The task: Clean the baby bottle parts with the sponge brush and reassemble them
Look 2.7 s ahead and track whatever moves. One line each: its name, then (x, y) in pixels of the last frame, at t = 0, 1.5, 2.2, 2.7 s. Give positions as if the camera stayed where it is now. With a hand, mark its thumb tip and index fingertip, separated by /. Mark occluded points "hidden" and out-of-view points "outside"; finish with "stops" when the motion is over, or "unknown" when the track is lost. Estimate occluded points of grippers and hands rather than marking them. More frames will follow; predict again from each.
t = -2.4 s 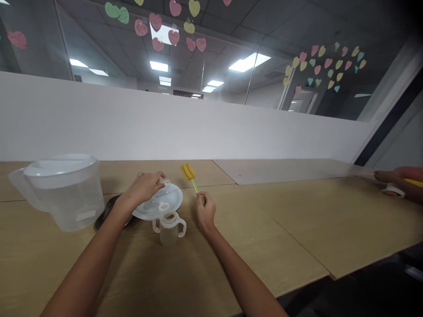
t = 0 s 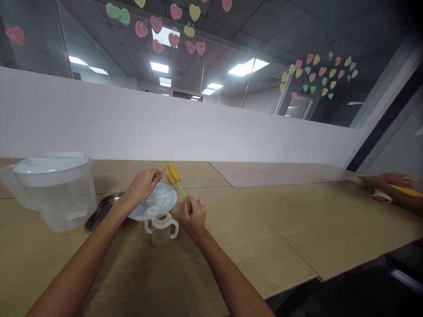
clear silicone nipple: hidden hidden (164, 193) (154, 175)
clear straw with disc and white weight: (162, 174) hidden (107, 216) hidden
left hand: (163, 175)/(164, 178) (127, 193)/(126, 191) (165, 197)/(165, 195) (152, 172)/(151, 170)

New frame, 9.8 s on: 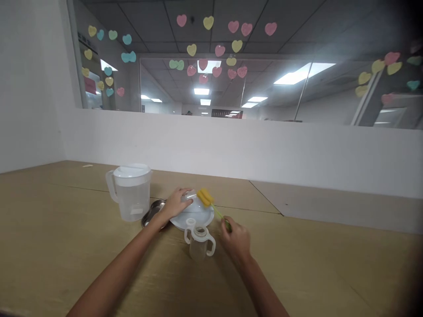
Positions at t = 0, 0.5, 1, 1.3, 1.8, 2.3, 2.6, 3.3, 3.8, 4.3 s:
yellow sponge brush with green handle: (213, 207) (207, 210) (207, 211) (214, 205) (207, 210) (206, 209) (206, 210) (206, 210) (212, 208) (207, 215)
white screw collar ring: (191, 223) (191, 223) (191, 223) (191, 223) (191, 223) (191, 223) (191, 223) (191, 223) (192, 217) (196, 198)
clear dome bottle cap: (190, 196) (187, 192) (193, 199) (165, 197) (161, 204) (161, 206) (164, 198) (164, 202) (163, 206) (163, 206)
left hand: (191, 200)/(193, 190) (190, 188)/(189, 185) (191, 205)/(193, 189) (161, 199)/(168, 187) (160, 208)/(163, 199) (155, 203)/(163, 197) (161, 199)/(164, 189) (167, 199)/(172, 191) (190, 222)/(190, 216) (197, 199)/(197, 196)
right hand: (224, 219)/(223, 220) (222, 225)/(220, 223) (221, 227)/(218, 228) (224, 223)/(221, 225) (220, 225)/(218, 228) (219, 225)/(218, 227) (220, 225)/(218, 228) (220, 225)/(219, 228) (223, 224)/(222, 226) (220, 230)/(217, 228)

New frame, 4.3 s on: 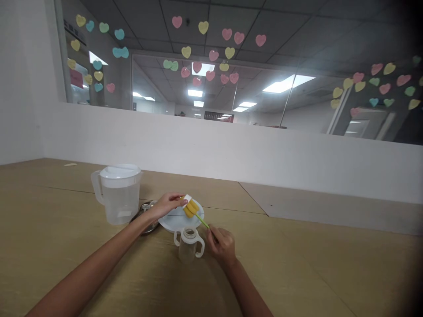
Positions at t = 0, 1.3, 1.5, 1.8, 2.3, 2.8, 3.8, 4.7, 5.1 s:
yellow sponge brush with green handle: (198, 216) (203, 224) (200, 227) (199, 227) (200, 230) (171, 252) (173, 255) (210, 227) (209, 227)
clear baby bottle with white handles: (188, 245) (188, 245) (188, 245) (188, 245) (191, 247) (156, 211) (169, 221) (167, 212) (191, 254)
white screw collar ring: (187, 200) (152, 215) (152, 216) (152, 218) (152, 221) stops
left hand: (188, 201)/(188, 197) (154, 217)/(154, 206) unknown
right hand: (210, 230)/(207, 229) (212, 225)/(210, 226) (212, 225)/(210, 226) (211, 225)/(210, 226) (213, 225)/(211, 225) (205, 236)/(199, 230) (198, 239)/(193, 232) (219, 228)/(217, 232) (215, 231)/(214, 234)

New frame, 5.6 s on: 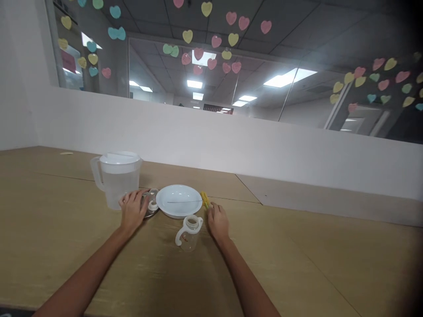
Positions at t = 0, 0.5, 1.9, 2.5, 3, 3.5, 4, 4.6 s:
clear straw with disc and white weight: hidden hidden (149, 189) (171, 189) (172, 197) (172, 197) (174, 199) (173, 202)
thin wire straw brush: (181, 202) (181, 202) (182, 193) (197, 176) (180, 189) (179, 191) hidden hidden
left hand: (149, 199)/(149, 193) (153, 207)/(146, 210) (145, 186)/(147, 186) (173, 191)/(175, 190) (176, 198)/(178, 197) (176, 198)/(179, 198) (180, 200)/(181, 200) (180, 202)/(183, 205)
right hand: (211, 209)/(210, 204) (201, 209)/(198, 202) (189, 194)/(186, 193) (222, 165)/(213, 185) (190, 182)/(189, 198) (185, 183)/(185, 198) (180, 182)/(181, 197) (175, 189)/(176, 201)

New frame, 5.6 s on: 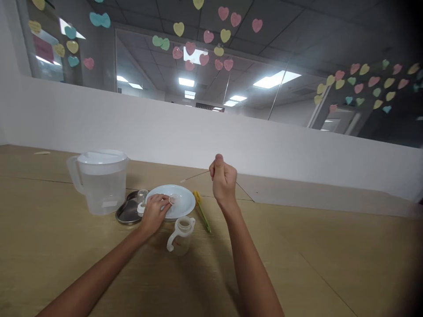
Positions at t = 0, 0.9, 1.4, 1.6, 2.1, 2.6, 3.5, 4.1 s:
white screw collar ring: (141, 209) (141, 209) (141, 209) (141, 209) (141, 209) (141, 209) (160, 197) (182, 189)
clear silicone nipple: hidden hidden hidden hidden (142, 197) (142, 203) (151, 195) (174, 186)
clear straw with disc and white weight: (169, 201) (179, 180) (191, 193) (191, 189) (190, 190) (184, 212) (185, 226) (185, 226)
thin wire straw brush: (195, 175) (186, 196) (181, 198) (179, 199) (170, 204) (170, 204) hidden hidden
left hand: (171, 203)/(174, 204) (181, 184)/(180, 188) (195, 198)/(196, 199) (195, 196)/(193, 202) (145, 196)/(147, 194) (143, 204)/(146, 198) (143, 191)/(146, 194) (175, 225)/(168, 199)
right hand: (219, 155)/(213, 177) (194, 190)/(192, 195) (186, 178)/(184, 186) (185, 193)/(184, 185) (188, 190)/(184, 183) (180, 213)/(182, 207) (154, 209)/(154, 196) (173, 198)/(174, 185)

